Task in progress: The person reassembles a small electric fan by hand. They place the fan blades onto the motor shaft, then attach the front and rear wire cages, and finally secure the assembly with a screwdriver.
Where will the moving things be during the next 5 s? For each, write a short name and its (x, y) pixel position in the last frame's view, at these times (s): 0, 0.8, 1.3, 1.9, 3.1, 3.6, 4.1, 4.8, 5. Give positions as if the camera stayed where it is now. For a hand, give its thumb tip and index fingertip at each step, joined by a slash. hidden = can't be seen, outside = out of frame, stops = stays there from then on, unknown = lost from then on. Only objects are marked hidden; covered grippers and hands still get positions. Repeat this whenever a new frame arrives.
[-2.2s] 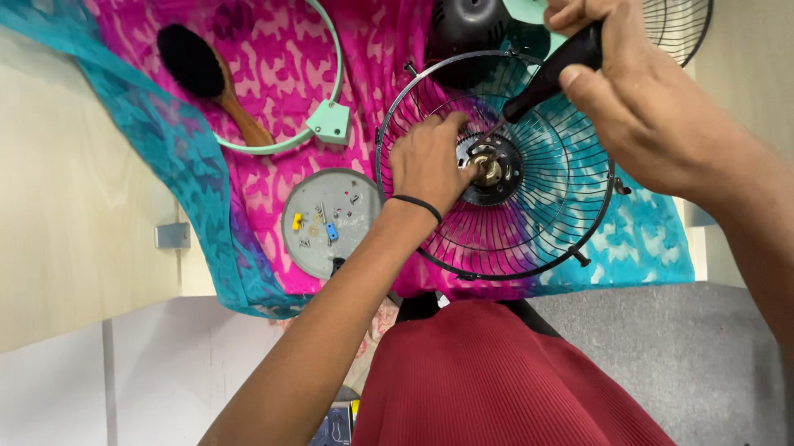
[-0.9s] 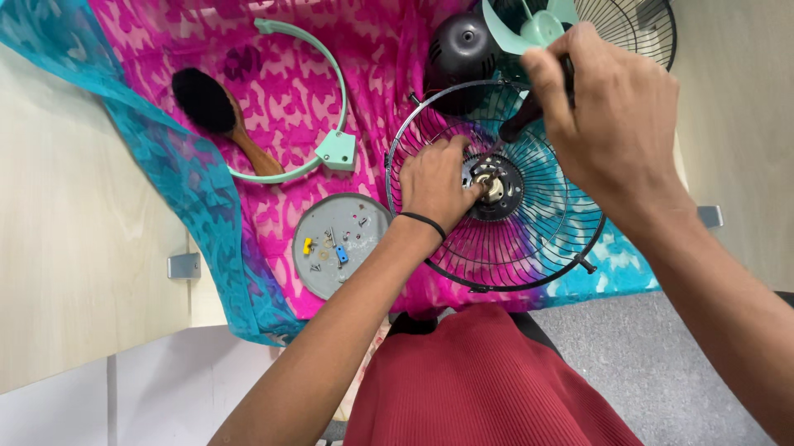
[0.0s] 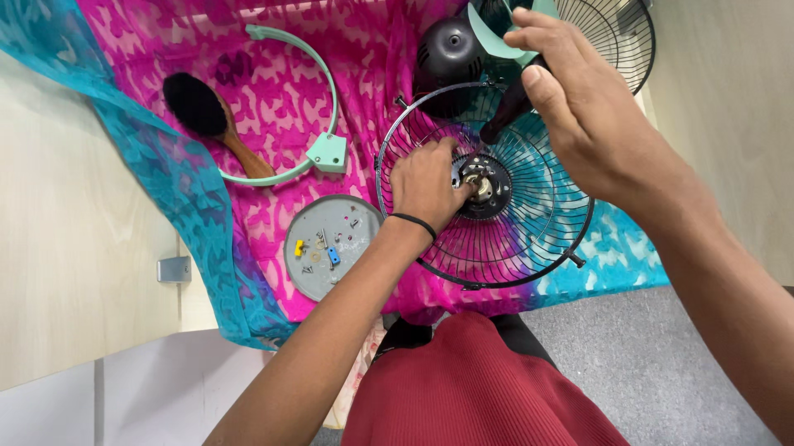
black-handled screwdriver: (502, 116) (517, 118) (502, 123) (516, 115) (547, 110) (644, 246) (625, 254) (607, 229) (610, 250)
left hand: (470, 189)/(451, 148) (470, 188)/(452, 148) (471, 189)/(453, 147) (474, 185)/(453, 149) (462, 179)/(441, 143) (406, 193)/(395, 218) (394, 199)/(396, 199) (386, 208)/(388, 218) (365, 232)/(382, 229)
right hand: (508, 73)/(515, 42) (525, 72)/(543, 69) (495, 98)/(486, 52) (521, 88)/(514, 53) (586, 70)/(571, 73) (579, 190)/(593, 203) (576, 186)/(579, 192) (562, 179)/(564, 182) (562, 178)/(567, 182)

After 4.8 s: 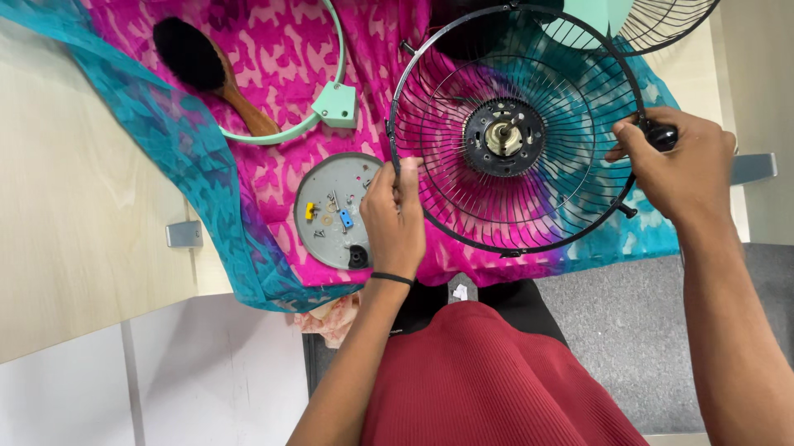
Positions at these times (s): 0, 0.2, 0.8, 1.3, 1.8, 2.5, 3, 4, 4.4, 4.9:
black-handled screwdriver: (670, 186) (670, 210) (649, 209) (660, 190) (664, 189) (673, 168) (738, 160) (570, 215) (595, 187) (598, 115)
small metal screw: hidden hidden hidden hidden hidden hidden hidden (491, 206) (536, 186) (530, 123)
left hand: (409, 165)/(412, 174) (387, 189)/(406, 186) (533, 179)/(464, 131) (523, 179)/(460, 127) (526, 183)/(472, 129) (521, 181)/(463, 129) (462, 213)/(445, 187) (476, 180)/(506, 158) (527, 171)/(537, 152) (542, 213)/(516, 154)
right hand: (620, 125)/(623, 128) (621, 124)/(626, 128) (614, 141)/(623, 139) (619, 126)/(625, 121) (620, 121)/(626, 118) (629, 136)/(649, 132) (682, 143)/(690, 132) (498, 218)/(502, 190) (543, 189)/(547, 176) (542, 117)/(544, 110)

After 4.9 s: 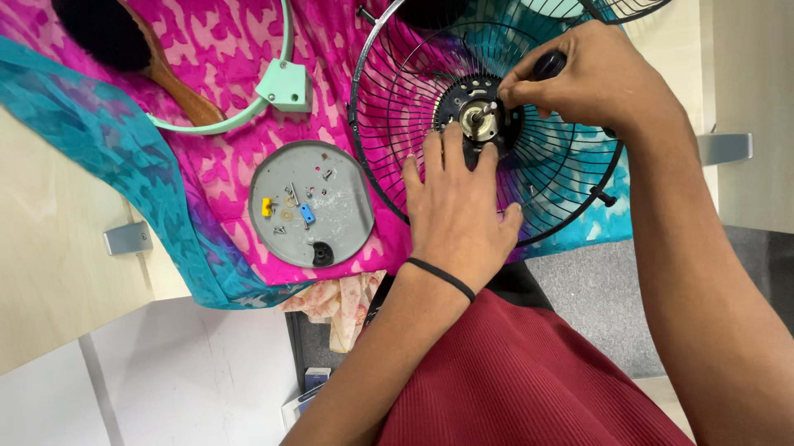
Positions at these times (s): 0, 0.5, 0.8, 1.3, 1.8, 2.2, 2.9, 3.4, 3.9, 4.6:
black-handled screwdriver: (577, 97) (648, 111) (537, 149) (262, 241) (290, 263) (359, 200) (674, 101) (623, 102) (623, 117) (623, 117)
mint green fan blade: (558, 4) (558, 4) (558, 4) (558, 4) (558, 4) (558, 4) (558, 4) (558, 4) outside outside
small metal screw: (501, 100) (548, 76) (670, 50) (214, 237) (267, 204) hidden hidden hidden hidden hidden
left hand: (514, 208)/(486, 142) (517, 199)/(486, 138) (427, 172)/(419, 135) (233, 234)/(246, 211) (265, 202)/(263, 196) (261, 187)/(261, 172) outside outside outside (336, 127)/(294, 104)
right hand: (514, 95)/(517, 85) (586, 91)/(594, 79) (643, 63)/(644, 48) (190, 272)/(157, 249) (240, 197)/(258, 166) (306, 154)/(307, 76) (637, 86)/(661, 22) (613, 81)/(622, 47) outside (573, 32)/outside

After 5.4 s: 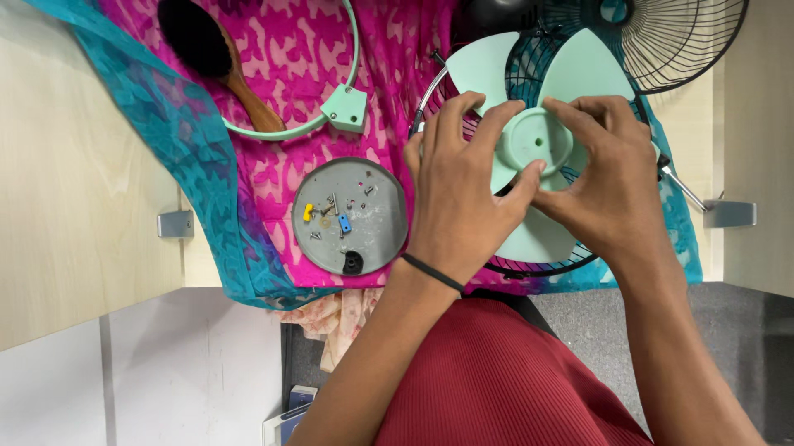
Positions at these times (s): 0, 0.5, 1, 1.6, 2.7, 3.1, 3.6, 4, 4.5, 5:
rear wire cage with motor: (531, 155) (531, 155) (531, 155) (531, 155) (531, 155) (531, 155) (479, 157) (484, 165) (479, 160) (499, 207)
mint green fan blade: (536, 142) (552, 146) (548, 149) (540, 148) (537, 146) (525, 156) (476, 156) (481, 161) (477, 154) (492, 198)
front wire cage: (620, 10) (620, 10) (620, 10) (620, 10) (620, 10) (620, 10) outside (742, 22) (739, 140) (547, 188)
left hand: (535, 171)/(517, 107) (548, 178)/(536, 130) (544, 182)/(534, 136) (529, 186)/(522, 139) (521, 167)/(512, 138) (481, 121)/(461, 79) (362, 155)/(351, 139) (368, 146)/(368, 120) (361, 143)/(349, 138) (365, 167)/(380, 118)
right hand: (528, 177)/(545, 101) (539, 184)/(567, 108) (538, 189)/(563, 111) (527, 190)/(547, 110) (610, 144)/(645, 86) (641, 109)/(647, 68) (695, 82)/(688, 78) outside outside/(785, 212) (726, 239)/(692, 237)

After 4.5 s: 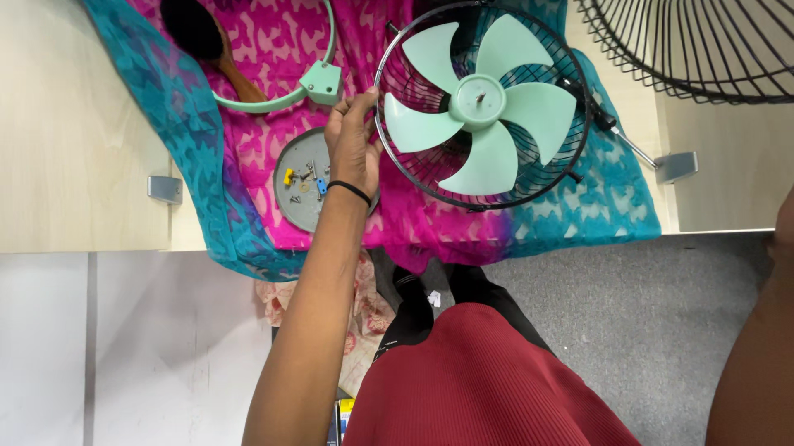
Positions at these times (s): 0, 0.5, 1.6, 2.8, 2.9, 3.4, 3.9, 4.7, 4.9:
rear wire cage with motor: (480, 108) (495, 101) (484, 104) (494, 99) (495, 99) (494, 101) (504, 100) (506, 116) (506, 119)
mint green fan blade: (478, 100) (488, 92) (491, 94) (498, 88) (500, 87) (497, 92) (505, 89) (505, 102) (505, 105)
front wire cage: (707, 25) (534, 53) (500, 107) (501, 98) (501, 98) (501, 93) (510, 90) (510, 106) (509, 110)
left hand: (373, 93)/(362, 95) (373, 49)/(387, 29) (421, 130)/(378, 123) (427, 110)/(400, 106) (428, 104)/(400, 100) (427, 96)/(406, 92) (433, 100)/(408, 102) (383, 134)/(405, 127) (396, 137)/(417, 132)
right hand: outside/(772, 112) (707, 99)/(679, 114) (596, 127)/(595, 151) (626, 132)/(629, 133) (623, 140)/(631, 123) (615, 137)/(613, 127) (598, 158)/(617, 129) (620, 165)/(616, 171) (622, 166)/(619, 168)

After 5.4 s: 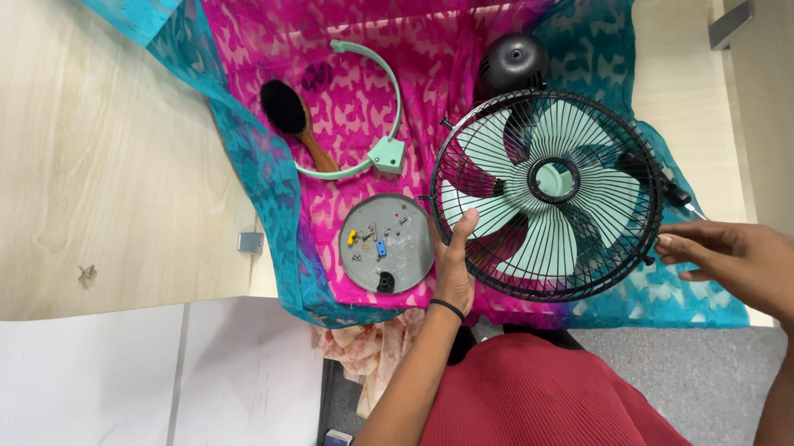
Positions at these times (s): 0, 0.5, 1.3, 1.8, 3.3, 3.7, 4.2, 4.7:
rear wire cage with motor: (546, 193) (542, 184) (528, 182) (531, 180) (529, 167) (528, 174) (529, 190) (532, 185)
mint green fan blade: (548, 182) (545, 174) (531, 171) (534, 166) (536, 160) (531, 165) (534, 180) (539, 176)
front wire cage: (551, 188) (546, 180) (533, 176) (536, 169) (539, 163) (531, 169) (532, 185) (539, 180)
left hand: (472, 216)/(449, 195) (458, 199)/(439, 187) (413, 199)/(457, 190) (417, 190)/(446, 183) (465, 206)/(449, 191) (461, 197)/(446, 185) (443, 185)/(438, 182) (452, 179)/(427, 170)
right hand: (663, 237)/(671, 236) (638, 257)/(650, 256) (567, 292)/(659, 167) (553, 284)/(644, 175) (564, 62)/(558, 64) (592, 77)/(586, 81) (624, 107)/(620, 103) (628, 140)/(630, 137)

